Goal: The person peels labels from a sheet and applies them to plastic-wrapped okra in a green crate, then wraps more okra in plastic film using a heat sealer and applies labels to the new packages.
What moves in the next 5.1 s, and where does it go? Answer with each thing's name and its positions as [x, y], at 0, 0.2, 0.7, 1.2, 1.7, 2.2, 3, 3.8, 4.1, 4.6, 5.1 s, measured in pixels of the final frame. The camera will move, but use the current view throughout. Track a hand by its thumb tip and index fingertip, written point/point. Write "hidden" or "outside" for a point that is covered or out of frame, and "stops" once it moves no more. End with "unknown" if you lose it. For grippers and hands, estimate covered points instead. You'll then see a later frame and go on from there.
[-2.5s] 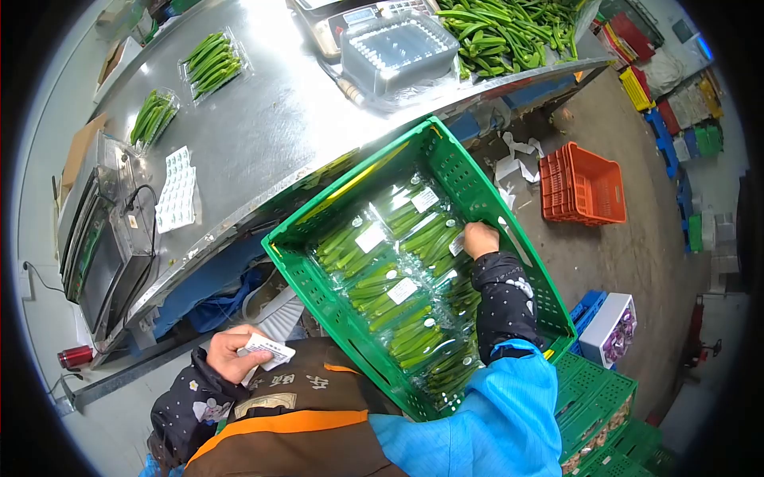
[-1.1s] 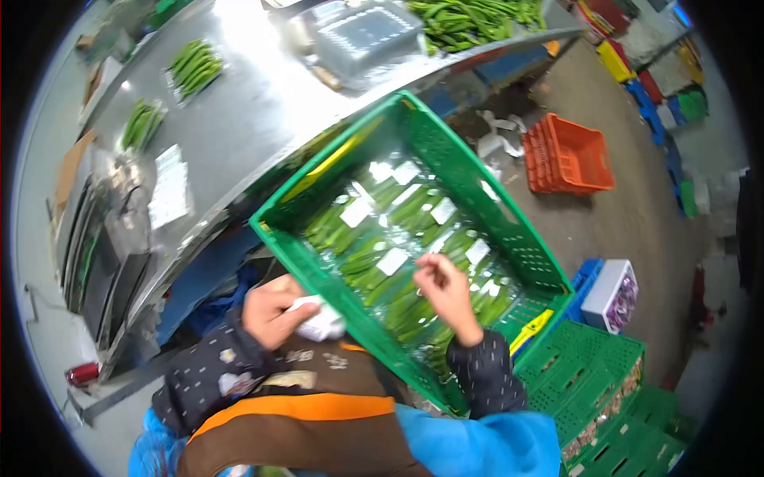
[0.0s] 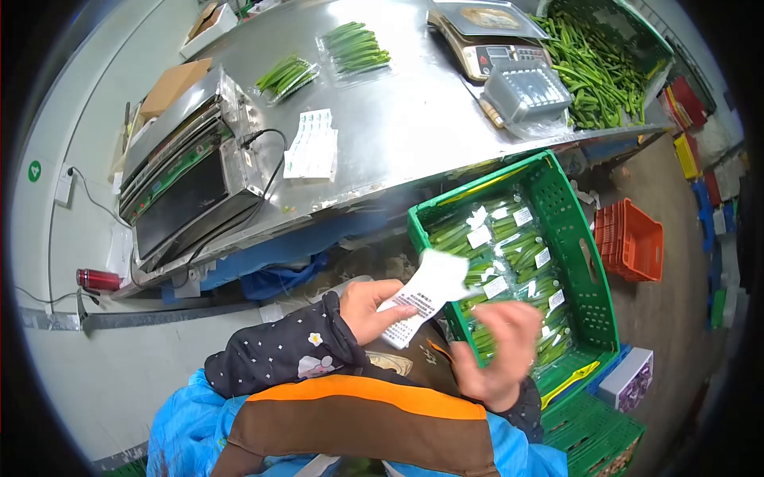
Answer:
long strip of white labels: [424, 295] [418, 319] [444, 336] [470, 366] [460, 358] [469, 348] [459, 334] [462, 342] [430, 321] [431, 339] [450, 338]
white printed label: hidden hidden [457, 327] [539, 379] [530, 380] [535, 372] stops
white printed label: hidden hidden hidden hidden hidden hidden [454, 331] [492, 307] [521, 340] [510, 338] [513, 336]
left hand: [409, 314]/[416, 300] [417, 325]/[424, 315] [445, 338]/[445, 326] [461, 366]/[480, 347] [463, 356]/[456, 349] [473, 343]/[472, 340] [474, 349]/[463, 331] [457, 359]/[456, 341] [434, 329]/[430, 320] [435, 346]/[437, 335] [468, 336]/[453, 328]
right hand: [466, 336]/[486, 307] [437, 332]/[452, 307] [469, 342]/[471, 334] [546, 373]/[547, 370] [537, 373]/[538, 372] [506, 352]/[506, 341] [475, 348]/[473, 339] [521, 313]/[518, 313] [538, 334]/[533, 328] [522, 327]/[523, 324] [471, 351]/[470, 335]

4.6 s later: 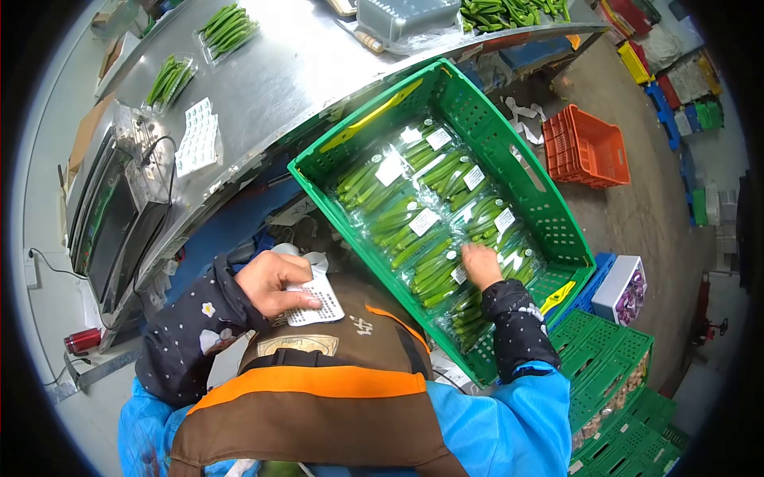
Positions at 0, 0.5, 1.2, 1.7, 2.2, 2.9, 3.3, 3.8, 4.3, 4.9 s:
long strip of white labels: [312, 299] [333, 294] [281, 279] [236, 354] [224, 370] [343, 459] [444, 452] outside outside outside
white printed label: hidden hidden hidden hidden [223, 359] [216, 434] [227, 403] stops
white printed label: hidden hidden hidden hidden hidden hidden hidden hidden [279, 456] [256, 428]
left hand: [316, 307]/[320, 294] [353, 287]/[333, 282] [273, 281]/[264, 275] [241, 356]/[237, 353] [227, 369]/[220, 364] [359, 467]/[367, 464] [447, 453]/[462, 447] outside outside outside
right hand: [468, 259]/[467, 255] [364, 305]/[360, 286] [547, 261]/[542, 258] [538, 247]/[540, 240] [226, 360]/[223, 358] [208, 435]/[210, 436] [222, 408]/[225, 407] [234, 437]/[234, 435] outside [258, 454]/[258, 454]

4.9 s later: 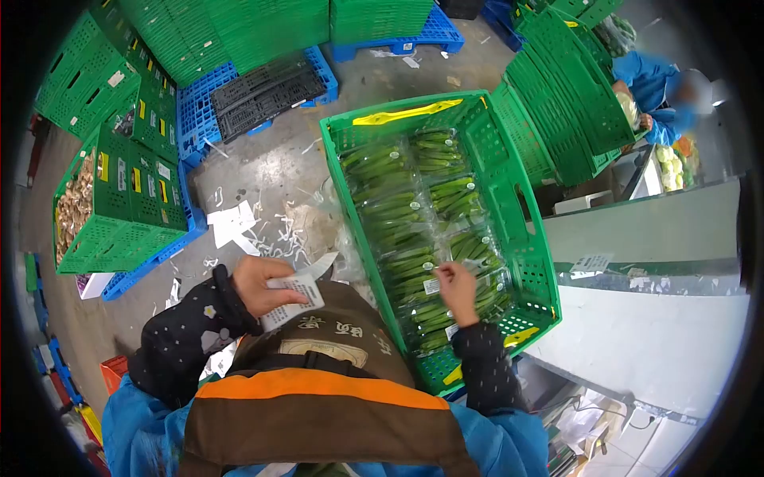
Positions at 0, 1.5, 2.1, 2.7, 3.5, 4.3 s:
long strip of white labels: [292, 298] [296, 271] [206, 297] [321, 216] [236, 284] [323, 259]
white printed label: hidden [350, 230] [397, 172] stops
white printed label: hidden hidden hidden [345, 245] hidden [455, 157]
left hand: [307, 303]/[298, 293] [307, 276]/[293, 268] [194, 311]/[183, 308] [325, 233]/[316, 223] [235, 289]/[230, 282] [342, 254]/[331, 246]
right hand: [434, 276]/[437, 270] [364, 226]/[361, 222] [411, 167]/[423, 164] [363, 208]/[359, 207] [449, 145]/[450, 137] [352, 264]/[349, 253]

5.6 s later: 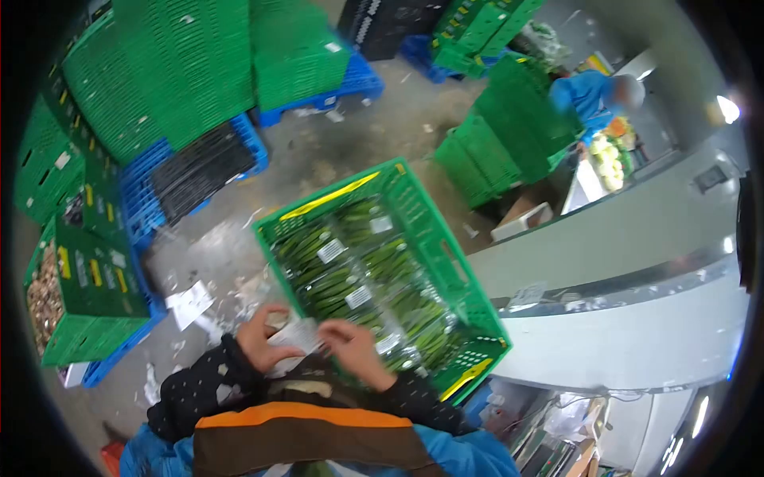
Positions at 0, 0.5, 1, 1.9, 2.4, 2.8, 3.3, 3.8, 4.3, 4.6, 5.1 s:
long strip of white labels: [290, 342] [224, 363] [227, 392] [311, 362] [306, 359] [228, 359] [288, 361] [297, 359] [255, 361] [264, 364] [300, 375]
white printed label: [303, 334] [412, 265] stops
white printed label: hidden hidden hidden [314, 350] [399, 310] [433, 311] stops
white printed label: hidden hidden hidden hidden hidden hidden hidden [434, 334] [452, 342] stops
left hand: [298, 349]/[284, 329] [205, 386]/[203, 369] [206, 390]/[197, 382] [330, 353]/[299, 352] [315, 371]/[300, 355] [215, 363]/[199, 350] [301, 365]/[285, 352] [312, 369]/[300, 357] [267, 362]/[259, 354] [273, 366]/[267, 358] [306, 376]/[308, 365]
right hand: [330, 332]/[326, 325] [418, 255]/[417, 255] [411, 268]/[410, 260] [333, 366]/[327, 356] [413, 314]/[410, 310] [437, 300]/[435, 301] [374, 331]/[371, 324] [444, 335]/[440, 330] [459, 335]/[458, 336] [462, 332]/[462, 330] [422, 347]/[423, 336]

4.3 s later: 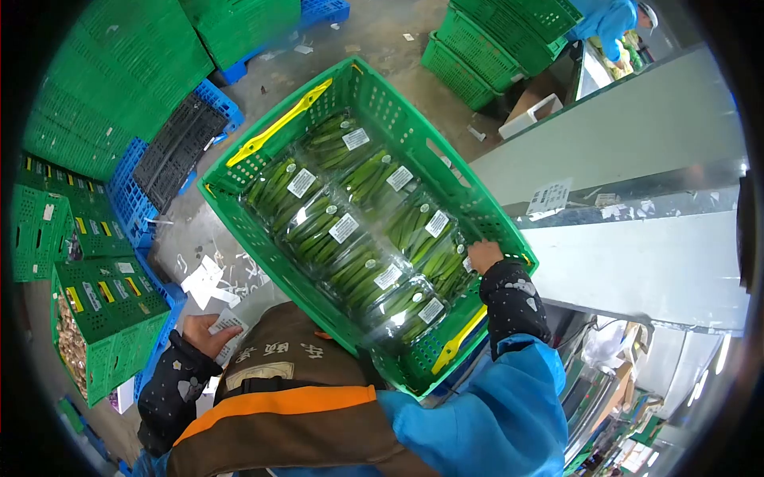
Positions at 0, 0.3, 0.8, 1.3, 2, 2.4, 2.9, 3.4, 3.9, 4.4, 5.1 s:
long strip of white labels: [227, 334] [240, 335] [277, 368] outside outside outside [576, 385] [557, 329] [557, 322] [566, 322] [574, 344]
left hand: [238, 333]/[231, 325] [246, 336]/[241, 328] [270, 346]/[268, 332] [371, 442]/[360, 428] outside outside [572, 372]/[567, 369] [550, 320]/[547, 308] [551, 324]/[554, 312] [558, 314]/[561, 300] [537, 366]/[546, 355]
right hand: [475, 254]/[474, 255] [478, 250]/[478, 248] [418, 282]/[418, 266] [357, 454]/[362, 444] outside outside [493, 473]/[500, 471] [520, 458]/[521, 455] [516, 449]/[516, 446] outside outside

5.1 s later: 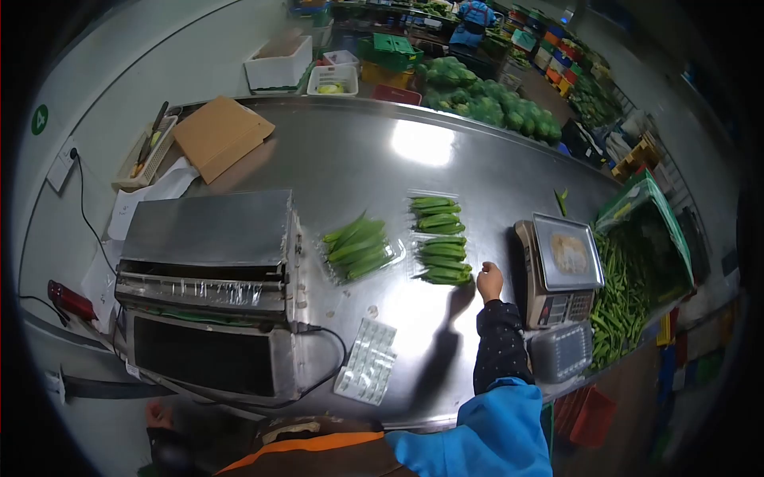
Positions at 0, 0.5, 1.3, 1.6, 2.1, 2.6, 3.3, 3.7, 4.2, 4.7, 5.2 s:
clear tray of okra: [444, 261] [451, 309] [291, 260] [205, 227] [204, 232] [204, 232] [204, 232] [197, 264] [211, 353] [207, 367] [207, 420]
clear plastic wrapping film: [215, 290] [215, 290] [215, 290] [215, 290] [195, 291] [195, 301] [213, 238] [208, 267] [224, 357] [216, 365] [220, 416]
left hand: [168, 409]/[157, 403] [367, 359]/[366, 341] [232, 255]/[243, 238] [171, 230]/[176, 218] [124, 276]/[136, 259] [123, 282]/[133, 282] [183, 200]/[190, 213] [157, 221]/[173, 269] [163, 342]/[157, 342] [137, 333]/[140, 345] [147, 389]/[150, 372]
right hand: [480, 273]/[483, 264] [483, 316]/[486, 308] [346, 281]/[343, 270] [235, 235]/[240, 227] [253, 286]/[235, 272] [244, 294]/[244, 300] [224, 199]/[235, 207] [213, 220]/[219, 262] [236, 339]/[245, 354] [266, 348]/[265, 362] [209, 405]/[206, 398]

